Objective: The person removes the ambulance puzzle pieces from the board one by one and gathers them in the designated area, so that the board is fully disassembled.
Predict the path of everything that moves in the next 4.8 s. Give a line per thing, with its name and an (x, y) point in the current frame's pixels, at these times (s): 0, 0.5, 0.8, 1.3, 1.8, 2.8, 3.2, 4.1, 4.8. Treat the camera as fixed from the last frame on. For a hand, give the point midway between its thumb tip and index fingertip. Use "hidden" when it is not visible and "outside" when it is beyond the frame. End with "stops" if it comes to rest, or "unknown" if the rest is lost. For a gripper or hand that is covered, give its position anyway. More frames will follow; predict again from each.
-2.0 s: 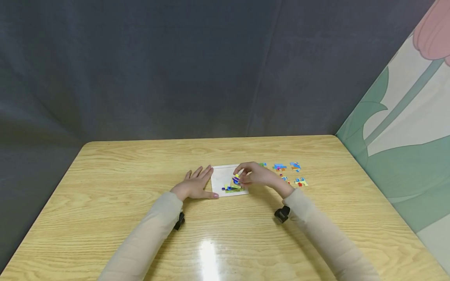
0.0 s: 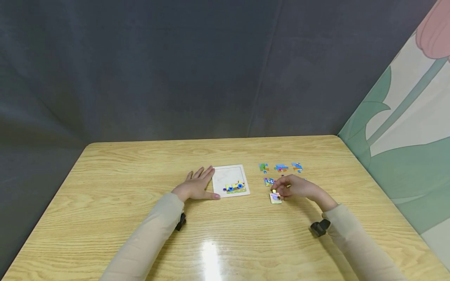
right hand: (282, 193) (282, 193) (282, 193) (283, 192) (272, 182) (238, 186) stops

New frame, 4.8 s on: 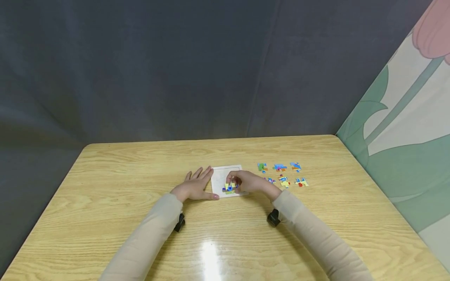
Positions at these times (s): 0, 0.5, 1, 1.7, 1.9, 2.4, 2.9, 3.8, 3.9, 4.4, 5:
edge puzzle piece with blue wheel and dark tab: (229, 188) (229, 188) (230, 189) (241, 184) (246, 183) (258, 182) (273, 185) (291, 194) stops
right hand: (236, 189) (236, 188) (238, 188) (249, 181) (255, 181) (269, 180) (283, 182) (299, 191) (299, 193) (301, 195) (302, 195)

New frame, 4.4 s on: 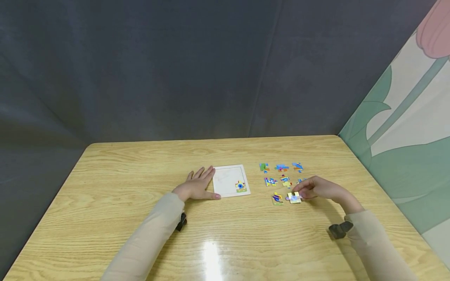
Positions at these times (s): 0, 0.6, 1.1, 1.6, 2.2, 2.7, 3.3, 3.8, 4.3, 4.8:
right hand: (303, 195) (304, 195) (296, 182) (271, 177) (250, 181) (245, 185) stops

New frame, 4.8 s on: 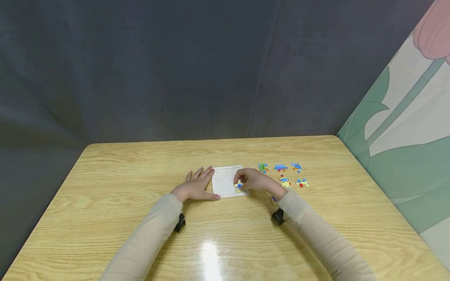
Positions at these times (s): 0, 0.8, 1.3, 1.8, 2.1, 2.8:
corner puzzle piece with blue wheel: (240, 186) (240, 187) (245, 184) (263, 180) (278, 181) hidden
right hand: (243, 187) (245, 184) (250, 179) (270, 174) (284, 175) unknown

